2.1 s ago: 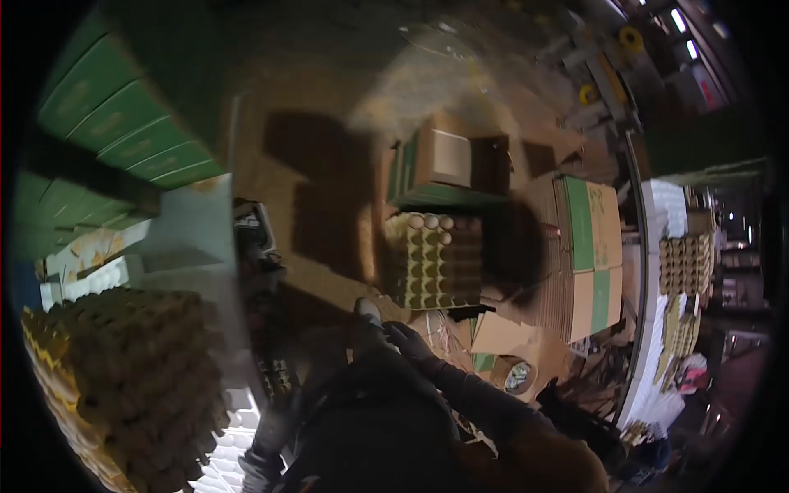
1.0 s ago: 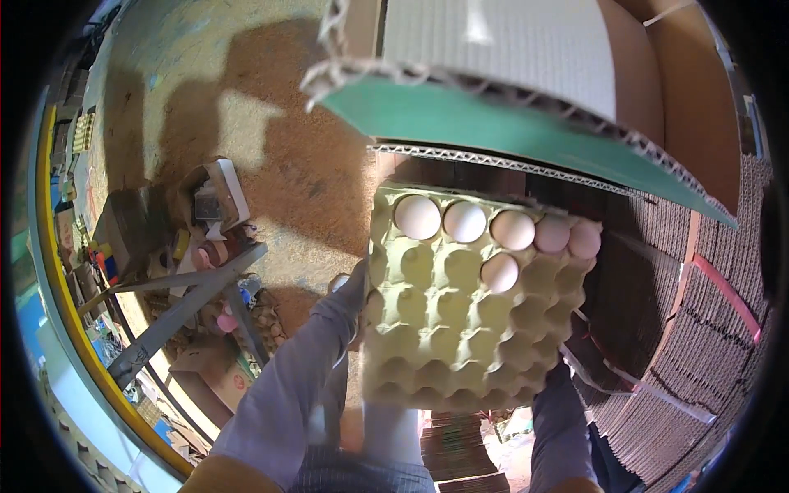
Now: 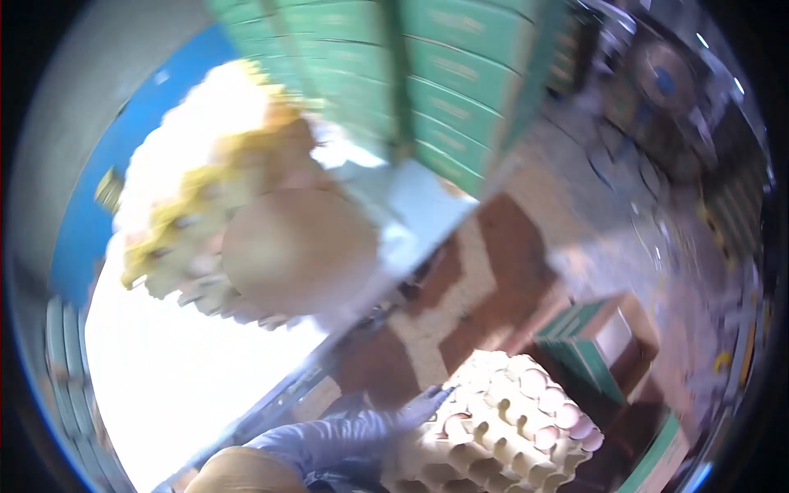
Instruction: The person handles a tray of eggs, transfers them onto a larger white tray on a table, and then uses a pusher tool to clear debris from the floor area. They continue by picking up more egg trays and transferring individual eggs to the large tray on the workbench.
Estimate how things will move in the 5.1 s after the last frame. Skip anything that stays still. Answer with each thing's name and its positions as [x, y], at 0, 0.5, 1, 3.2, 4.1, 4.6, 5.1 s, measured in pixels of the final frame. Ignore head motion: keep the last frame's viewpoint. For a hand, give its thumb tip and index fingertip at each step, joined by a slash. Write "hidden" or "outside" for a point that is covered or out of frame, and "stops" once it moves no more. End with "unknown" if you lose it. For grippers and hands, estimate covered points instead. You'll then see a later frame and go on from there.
yellow-green pulp egg tray: [512, 425] outside [153, 433] [139, 476] stops
yellow-green pulp egg tray: [475, 450] outside hidden hidden hidden hidden hidden
handful of brown eggs: [551, 409] [472, 404] [123, 373] [131, 453] [132, 454] [132, 448] outside
handful of brown eggs: [581, 426] [586, 428] [121, 348] [137, 444] [121, 443] [132, 443] outside
left hand: [448, 392]/[446, 387] [324, 453]/[351, 441] [126, 448]/[132, 434] [138, 473]/[137, 466] [128, 450]/[125, 441] [137, 460]/[134, 453] outside
right hand: [546, 428]/[555, 415] [394, 453]/[402, 410] [211, 410]/[216, 391] [146, 467]/[141, 455] [117, 445]/[119, 436] [136, 449]/[130, 438] outside

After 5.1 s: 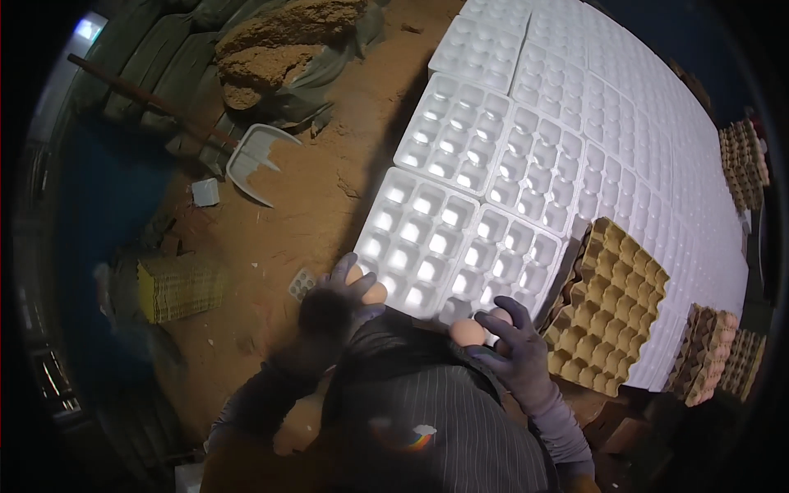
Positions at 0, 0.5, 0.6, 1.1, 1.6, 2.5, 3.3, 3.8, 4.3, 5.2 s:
white pusher with orange handle: [228, 144] [228, 144] [228, 144] [228, 144] [228, 144] [234, 137] [360, 328] [477, 348] [553, 374] [597, 384]
handful of brown eggs: [365, 286] [369, 261] [371, 259] [404, 257] stops
handful of brown eggs: [483, 329] [401, 284] stops
left hand: [389, 310]/[380, 275] [372, 261]/[383, 244] [378, 252]/[388, 233] [346, 263]/[345, 227] [173, 151]/[165, 149] [146, 110]/[151, 103] [89, 366]/[96, 380] [199, 189]/[213, 170] [319, 224]/[327, 204] [495, 353]/[490, 338]
right hand: [479, 349]/[490, 318] [395, 299]/[389, 281] [404, 287]/[402, 264] [440, 296]/[446, 269] [265, 241]/[261, 227] [204, 252]/[214, 241] [329, 323]/[322, 314] [449, 332]/[444, 331] [537, 369]/[534, 369] [602, 388]/[598, 387]

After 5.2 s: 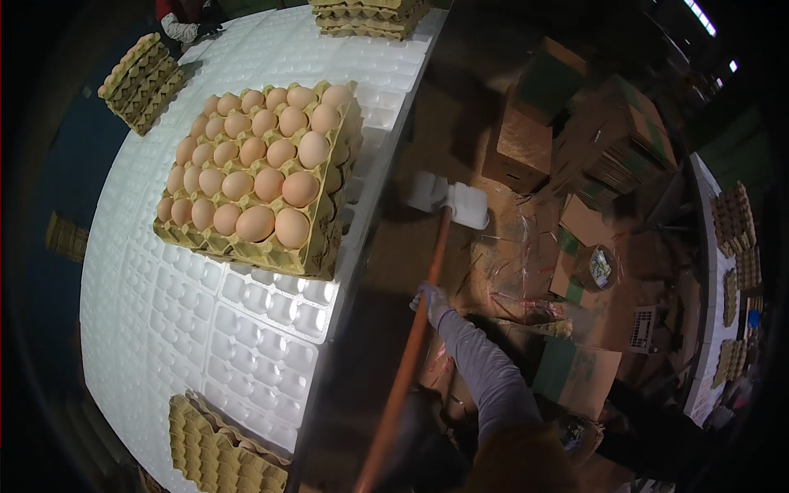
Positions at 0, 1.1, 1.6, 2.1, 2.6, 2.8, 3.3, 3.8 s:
white pusher with orange handle: [444, 230] [468, 163] [397, 333] [404, 359] [505, 292] [473, 289] [405, 377] [366, 482]
left hand: outside [396, 400]/[395, 404] outside outside outside outside outside outside
right hand: [418, 278]/[419, 283] [406, 322]/[428, 304] [347, 491]/[370, 475] [372, 435]/[374, 434] [479, 309]/[489, 304] [435, 326]/[453, 316] [362, 446]/[385, 429] outside

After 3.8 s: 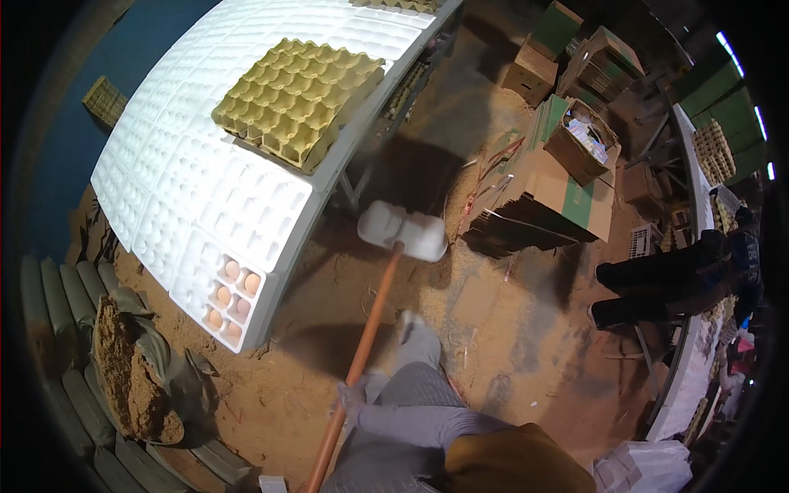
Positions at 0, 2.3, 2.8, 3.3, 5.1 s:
white pusher with orange handle: [392, 265] [297, 403] [299, 354] [311, 410] [242, 396]
right hand: [337, 383]/[351, 379] [275, 469]/[272, 468] [272, 406]/[272, 408] [291, 482]/[290, 485] [438, 259]/[437, 253]

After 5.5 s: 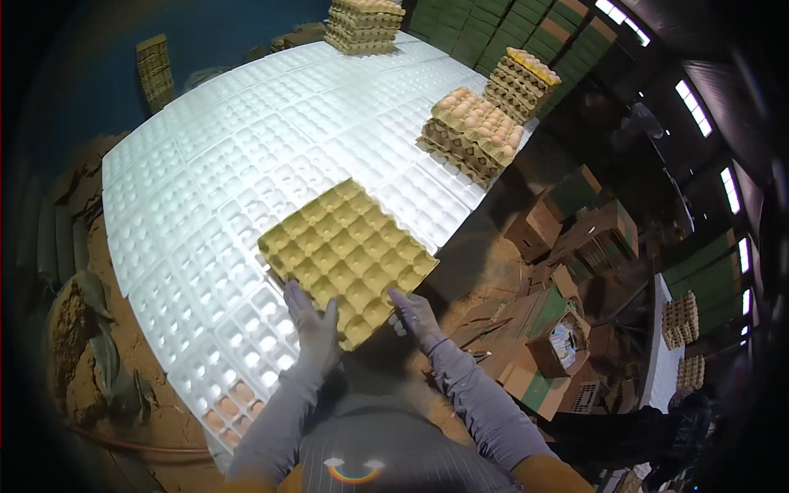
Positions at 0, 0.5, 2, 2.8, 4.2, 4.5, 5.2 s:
yellow-green pulp egg tray: [348, 259] [476, 97] [481, 109] stops
handful of brown eggs: hidden [275, 265] [285, 268] [189, 404] [188, 388] stops
handful of brown eggs: hidden [309, 240] [321, 248] [221, 371] [212, 374] stops
handful of brown eggs: hidden hidden hidden hidden [314, 325] [309, 327] [230, 390]
handful of brown eggs: hidden hidden hidden hidden [324, 264] [335, 293] [303, 323]
left hand: [333, 301]/[293, 281] [250, 298]/[230, 281] [296, 275]/[286, 264] [205, 406]/[191, 393] [320, 327]/[305, 316] [333, 331]/[316, 315] [223, 389]/[226, 387]
right hand: [392, 291]/[393, 306] [500, 141]/[498, 146] [327, 249]/[319, 249] [235, 388]/[218, 378] [319, 274]/[309, 269] [339, 291]/[333, 285] [313, 331]/[294, 317]

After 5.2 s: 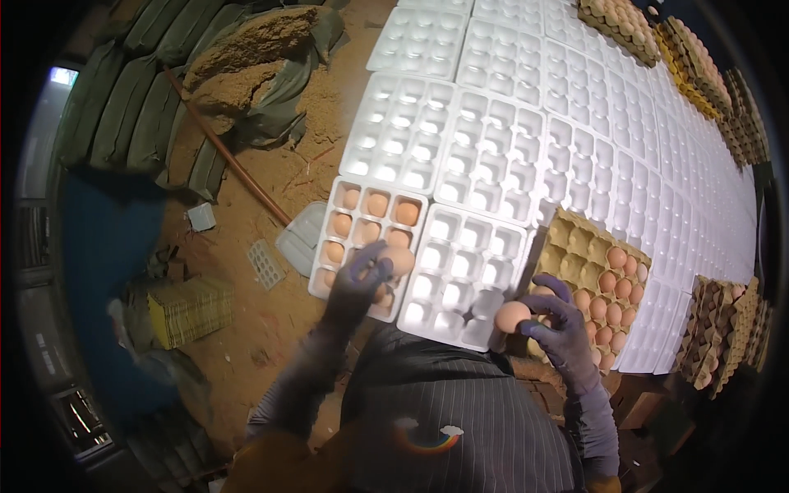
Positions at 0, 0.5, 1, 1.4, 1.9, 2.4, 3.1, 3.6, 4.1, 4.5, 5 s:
handful of brown eggs: [392, 263] [355, 156] [384, 163] [379, 159] [372, 154] stops
handful of brown eggs: [520, 313] [402, 172] [419, 156] stops
handful of brown eggs: hidden hidden hidden hidden [619, 262] [612, 278] [610, 274] [354, 123] [371, 86] [402, 96] [402, 96]
handful of brown eggs: [637, 276] [637, 276] [637, 276] [637, 276] [669, 268] [631, 268] [641, 288] [452, 149] [424, 96] [435, 110] [435, 110]
left hand: [389, 260]/[389, 252] [375, 151]/[378, 131] [414, 133]/[416, 111] [412, 137]/[412, 113] [608, 264]/[617, 241] [601, 284]/[604, 259] [607, 253]/[599, 266] [377, 141]/[363, 116] [397, 84]/[399, 64] [432, 102]/[427, 76] [551, 292]/[564, 272]
right hand: [518, 331]/[522, 301] [394, 186]/[384, 169] [429, 151]/[430, 127] [580, 296]/[591, 277] [679, 260]/[669, 250] [632, 272]/[634, 258] [664, 273]/[625, 271] [444, 165]/[453, 136] [415, 90]/[416, 75] [454, 202]/[454, 174] [584, 306]/[594, 286]

